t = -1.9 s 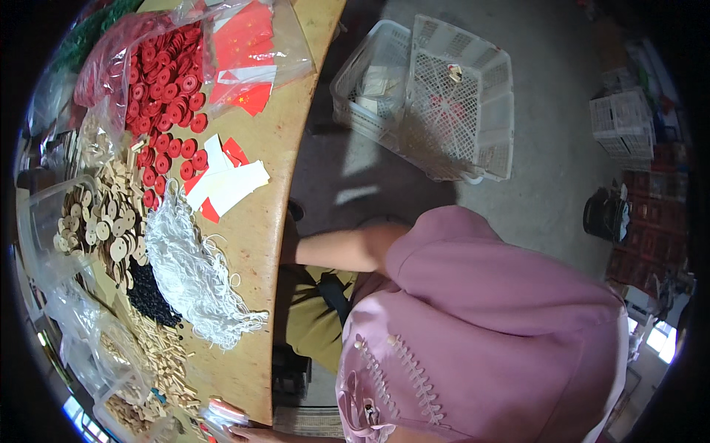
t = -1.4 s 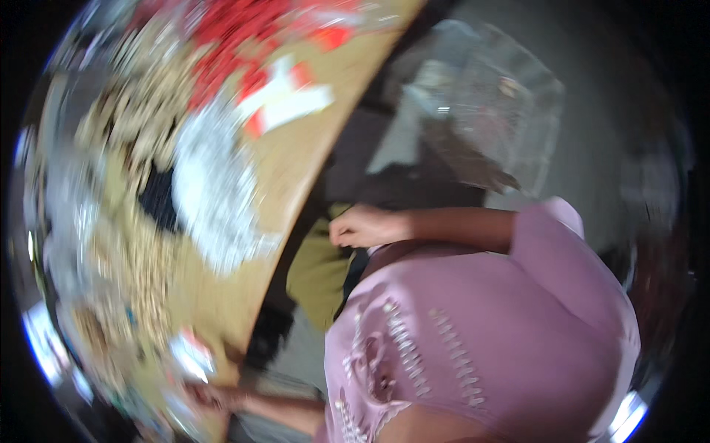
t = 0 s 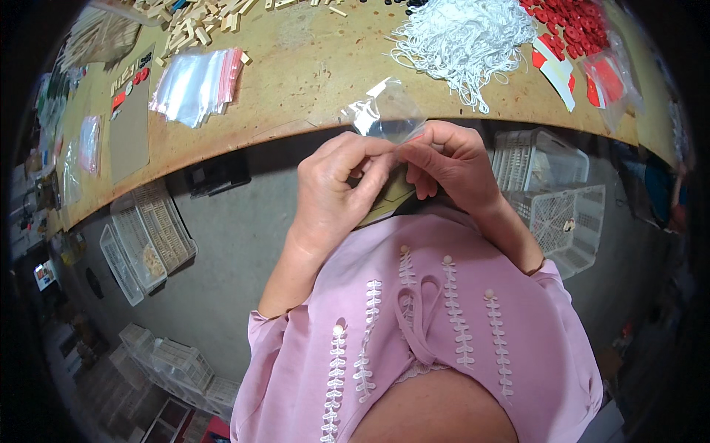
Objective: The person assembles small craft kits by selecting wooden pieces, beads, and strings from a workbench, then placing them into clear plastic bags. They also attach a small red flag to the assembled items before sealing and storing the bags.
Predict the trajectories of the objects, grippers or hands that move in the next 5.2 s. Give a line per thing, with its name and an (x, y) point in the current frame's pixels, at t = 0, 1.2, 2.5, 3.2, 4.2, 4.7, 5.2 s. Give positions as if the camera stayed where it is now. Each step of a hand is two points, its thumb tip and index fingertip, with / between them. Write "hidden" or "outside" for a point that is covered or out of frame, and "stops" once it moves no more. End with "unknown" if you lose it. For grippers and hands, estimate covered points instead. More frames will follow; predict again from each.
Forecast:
small clear zip bag: (384, 113) (396, 139) (405, 141) (415, 137) (434, 144) (438, 151) (407, 167)
small red paper flag: (559, 84) (551, 80) (544, 95) (571, 86) (438, 158) hidden hidden
left hand: (385, 156)/(384, 149) (387, 173)/(386, 171) (398, 174)/(396, 170) (410, 170)/(407, 164) (423, 170)/(420, 159) (432, 184)/(430, 176) (208, 32)/(194, 19)
right hand: (406, 144)/(410, 162) (560, 85)/(559, 86) (541, 125)/(548, 120) (589, 109)/(586, 98) (448, 169)/(440, 154) (455, 171)/(449, 165) (425, 180)/(418, 172)

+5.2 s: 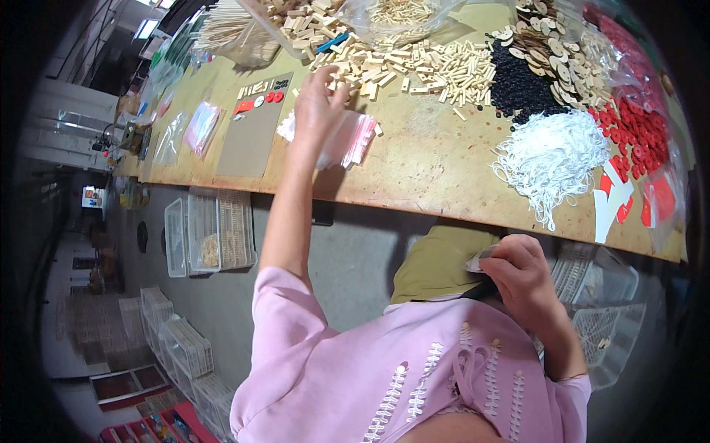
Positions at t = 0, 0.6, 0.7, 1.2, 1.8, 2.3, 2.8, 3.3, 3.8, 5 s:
small clear zip bag: (480, 261) (478, 233) (477, 224) (473, 228) (469, 234) (489, 223) (490, 224) (497, 228) (503, 227) (508, 221)
long wooden block: hidden (342, 77) (397, 110) (466, 216) hidden hidden hidden hidden hidden hidden
short wooden blocks: hidden hidden hidden hidden hidden (472, 181) (493, 225) (500, 231) (509, 229) hidden
small wooden dowels: hidden hidden hidden hidden hidden hidden hidden (428, 88) (443, 98) (513, 222)
left hand: (349, 90)/(339, 72) (341, 84)/(336, 75) (383, 121)/(378, 100) (458, 227)/(459, 209) (415, 91)/(405, 77) (470, 190)/(470, 170) (461, 176)/(465, 155) (437, 94)/(423, 94) (447, 98)/(439, 98) (493, 169)/(493, 163)
right hand: (491, 275)/(488, 268) (493, 251)/(491, 244) (488, 243)/(484, 235) (472, 251)/(467, 234) (479, 259)/(474, 248) (497, 252)/(487, 231) (493, 255)/(487, 236) (502, 255)/(497, 242) (508, 249)/(504, 239) (510, 247)/(502, 232)

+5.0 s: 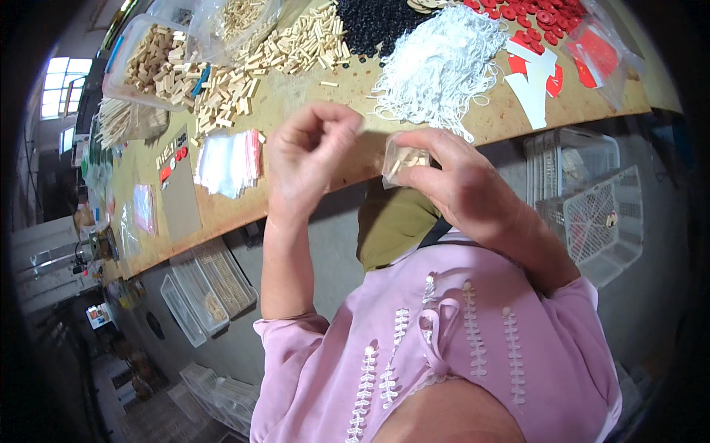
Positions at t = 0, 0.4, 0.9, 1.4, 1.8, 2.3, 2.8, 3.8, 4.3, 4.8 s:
small clear zip bag: (404, 162) (421, 165) (430, 156) (431, 163) (427, 167) (424, 169) (422, 169) (425, 175) (426, 178) (429, 157)
handful of black beads: hidden hidden (356, 31) (355, 35) (365, 48) (365, 52) (361, 57) (362, 58) (362, 57) (386, 105)
left hand: (358, 121)/(358, 115) (379, 33)/(351, 23) (360, 16)/(361, 18) (330, 22)/(359, 19) (347, 41)/(371, 26) (348, 44)/(373, 31) (351, 44)/(371, 38) (348, 47)/(373, 32) (345, 45)/(374, 32) (354, 85)/(393, 77)
right hand: (420, 186)/(402, 176) (439, 190)/(421, 177) (446, 182)/(433, 168) (445, 184)/(434, 172) (441, 187)/(429, 179) (434, 191)/(426, 182) (435, 192)/(427, 180) (434, 192)/(426, 187) (436, 194)/(425, 191) (441, 188)/(426, 170)

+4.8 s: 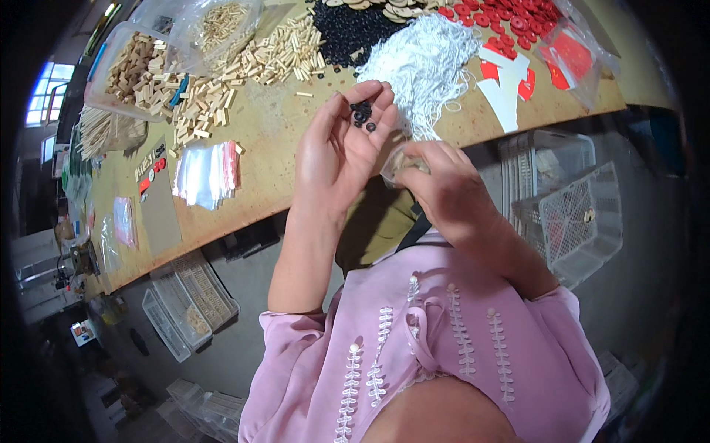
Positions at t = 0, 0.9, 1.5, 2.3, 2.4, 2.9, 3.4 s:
small clear zip bag: (404, 164) (399, 167) (434, 165) (441, 166) (445, 163) (474, 131) (497, 131)
handful of black beads: (362, 114) (385, 168) hidden hidden hidden hidden hidden
round wooden disc: hidden hidden hidden hidden hidden (467, 74) (500, 133)
left hand: (330, 95)/(368, 87) (341, 139)/(399, 124) (396, 23)/(401, 9) (392, 11)/(387, 9) (385, 11)/(379, 6) (449, 57)/(448, 55) (450, 19)/(451, 13)
right hand: (416, 193)/(401, 177) (396, 202)/(393, 194) (446, 182)/(433, 171) (468, 172)/(455, 164) (460, 174)/(450, 166) (479, 151)/(474, 139) (502, 152)/(501, 139)

